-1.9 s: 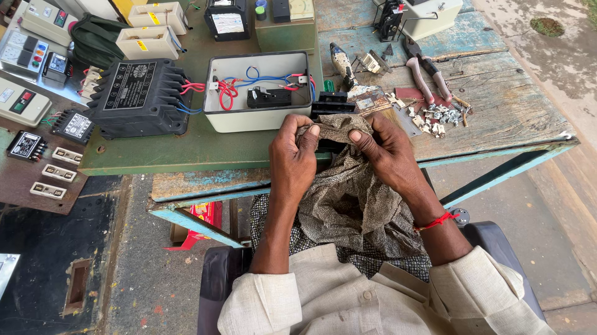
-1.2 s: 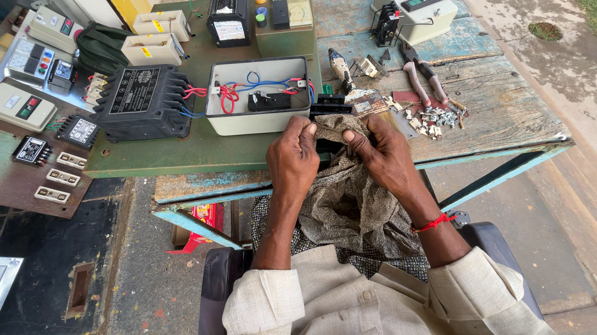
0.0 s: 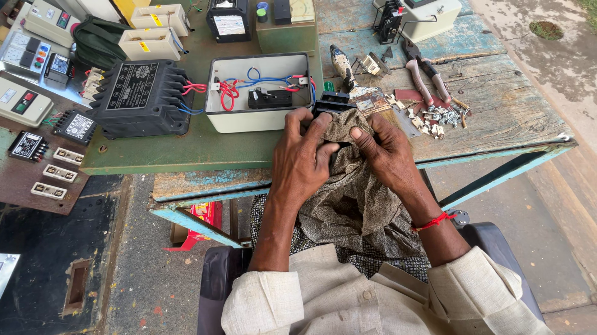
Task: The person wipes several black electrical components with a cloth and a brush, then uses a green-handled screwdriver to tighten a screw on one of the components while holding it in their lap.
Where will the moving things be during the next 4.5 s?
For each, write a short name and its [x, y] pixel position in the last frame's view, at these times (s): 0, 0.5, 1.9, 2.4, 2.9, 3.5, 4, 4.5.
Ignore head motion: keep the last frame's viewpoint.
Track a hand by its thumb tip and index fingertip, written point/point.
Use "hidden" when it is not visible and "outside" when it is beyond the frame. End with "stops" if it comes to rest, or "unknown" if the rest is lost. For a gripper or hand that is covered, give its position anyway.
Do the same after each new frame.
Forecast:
brown patterned cloth: [354, 191] [357, 192] [360, 189] [362, 192] [359, 198] [365, 200] [363, 194] [395, 176]
black contactor block: [332, 109] [335, 107] [334, 105] [335, 113] [331, 128] [333, 129] [331, 130] [333, 138]
left hand: [337, 145]/[328, 115] [335, 142]/[337, 120] [341, 142]/[333, 113] [351, 153]/[327, 131] [352, 165]/[330, 141] [345, 169]/[336, 143] [339, 169]/[326, 145] [343, 168]/[328, 146]
right hand: [352, 130]/[365, 140] [350, 132]/[357, 136] [354, 129]/[369, 138] [358, 140]/[368, 148] [358, 153]/[376, 152] [357, 151]/[374, 145] [366, 150]/[378, 153] [461, 108]/[474, 96]

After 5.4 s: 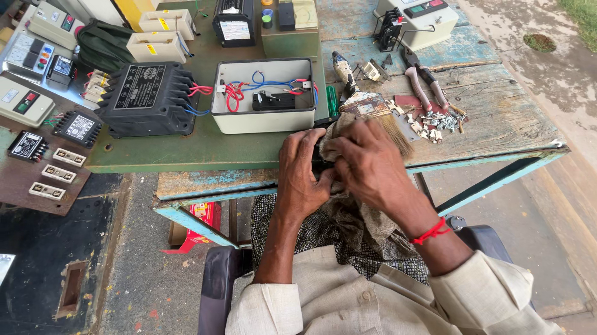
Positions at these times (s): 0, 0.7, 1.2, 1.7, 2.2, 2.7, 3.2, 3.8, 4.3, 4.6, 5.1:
brown patterned cloth: [364, 212] [370, 205] [368, 210] [361, 211] [362, 204] [358, 206] [373, 204] [366, 206] [359, 212] [367, 206] [370, 204]
black contactor block: [322, 154] [329, 145] [332, 146] [321, 152] [323, 146] [319, 166] [333, 144] [327, 147] [319, 164] [329, 144] [333, 143]
left hand: [330, 172]/[322, 128] [343, 171]/[322, 129] [343, 173]/[322, 129] [330, 174]/[322, 129] [336, 172]/[321, 129] [328, 171]/[322, 128] [342, 172]/[322, 130] [341, 172]/[322, 131] [330, 171]/[322, 129] [340, 170]/[322, 129] [344, 171]/[324, 128]
right hand: [342, 160]/[333, 148] [360, 151]/[344, 137] [365, 155]/[354, 139] [333, 151]/[334, 134] [347, 154]/[339, 140] [335, 157]/[329, 142] [376, 149]/[364, 132] [355, 156]/[343, 143] [333, 160]/[325, 146] [361, 152]/[355, 140] [370, 152]/[355, 139]

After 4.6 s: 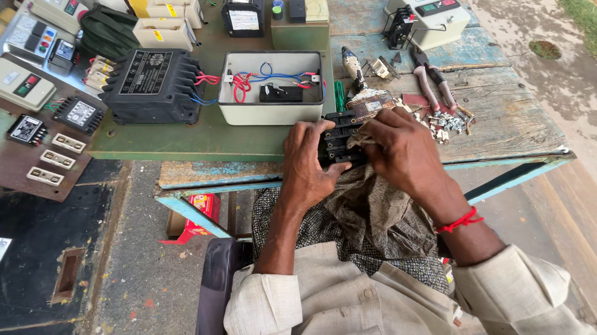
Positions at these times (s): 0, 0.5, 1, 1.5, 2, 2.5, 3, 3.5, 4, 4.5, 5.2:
brown patterned cloth: [375, 203] [378, 200] [365, 209] [389, 175] [383, 203] [369, 207] [372, 209] [366, 206] [374, 205] [368, 209] [378, 197]
black contactor block: [340, 139] [343, 138] [327, 157] [344, 137] [342, 139] [325, 158] [331, 144] [328, 147] [339, 138] [329, 151] [346, 137]
right hand: [372, 148]/[366, 135] [381, 148]/[367, 134] [339, 155]/[331, 144] [413, 101]/[408, 98] [377, 147]/[373, 128] [336, 155]/[331, 142] [352, 154]/[340, 143] [357, 162]/[342, 140] [368, 156]/[351, 134] [347, 161]/[335, 143] [374, 132]/[369, 114]

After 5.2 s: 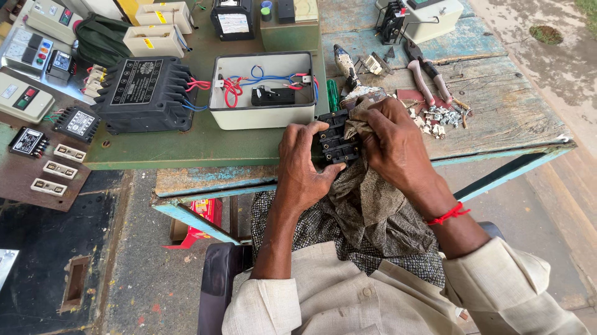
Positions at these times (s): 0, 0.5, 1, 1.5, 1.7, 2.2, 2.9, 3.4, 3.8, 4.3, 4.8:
black contactor block: [337, 138] [337, 138] [326, 151] [333, 146] [323, 154] [327, 150] [341, 141] [336, 145] [343, 141] [342, 141] [330, 154]
right hand: [364, 132]/[358, 114] [372, 138]/[357, 120] [345, 139]/[332, 124] [353, 139]/[343, 117] [332, 147]/[320, 126] [340, 145]/[325, 126] [362, 137]/[353, 116] [360, 137]/[352, 127] [370, 131]/[365, 118] [365, 136]/[357, 123] [341, 146]/[333, 132]

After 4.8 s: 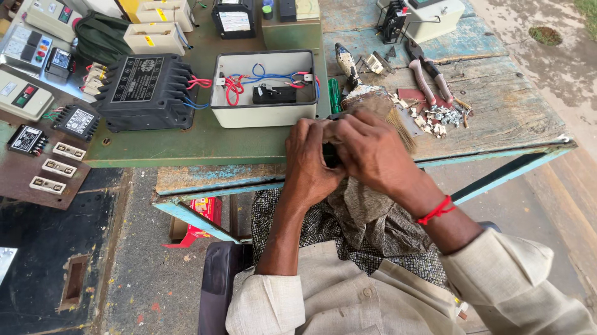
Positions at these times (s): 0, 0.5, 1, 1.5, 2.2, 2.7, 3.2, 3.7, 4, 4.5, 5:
brown patterned cloth: [368, 203] [367, 203] [375, 196] [377, 198] [374, 200] [367, 206] [374, 199] [385, 184] [381, 192] [389, 183] [378, 197]
black contactor block: [331, 153] [331, 152] [344, 142] [342, 143] [338, 145] [327, 158] [337, 146] [348, 141] [347, 144] [349, 138] [338, 144]
right hand: [342, 145]/[334, 130] [344, 146]/[338, 130] [364, 134]/[363, 121] [363, 132]/[362, 124] [354, 134]/[353, 127] [334, 151]/[328, 134] [353, 137]/[349, 128] [374, 102]/[394, 90] [360, 118]/[372, 103] [397, 113]/[395, 96] [359, 134]/[347, 122]

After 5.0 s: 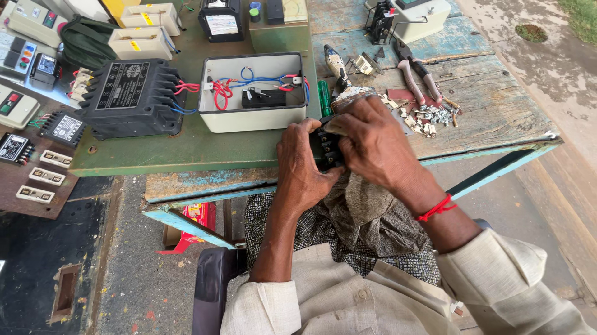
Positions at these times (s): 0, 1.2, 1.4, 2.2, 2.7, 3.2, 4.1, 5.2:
right hand: [348, 137]/[336, 125] [347, 135]/[333, 119] [337, 140]/[325, 122] [333, 141]/[326, 126] [355, 130]/[355, 119] [342, 137]/[339, 125] [360, 131]/[356, 116] [348, 138]/[343, 123]

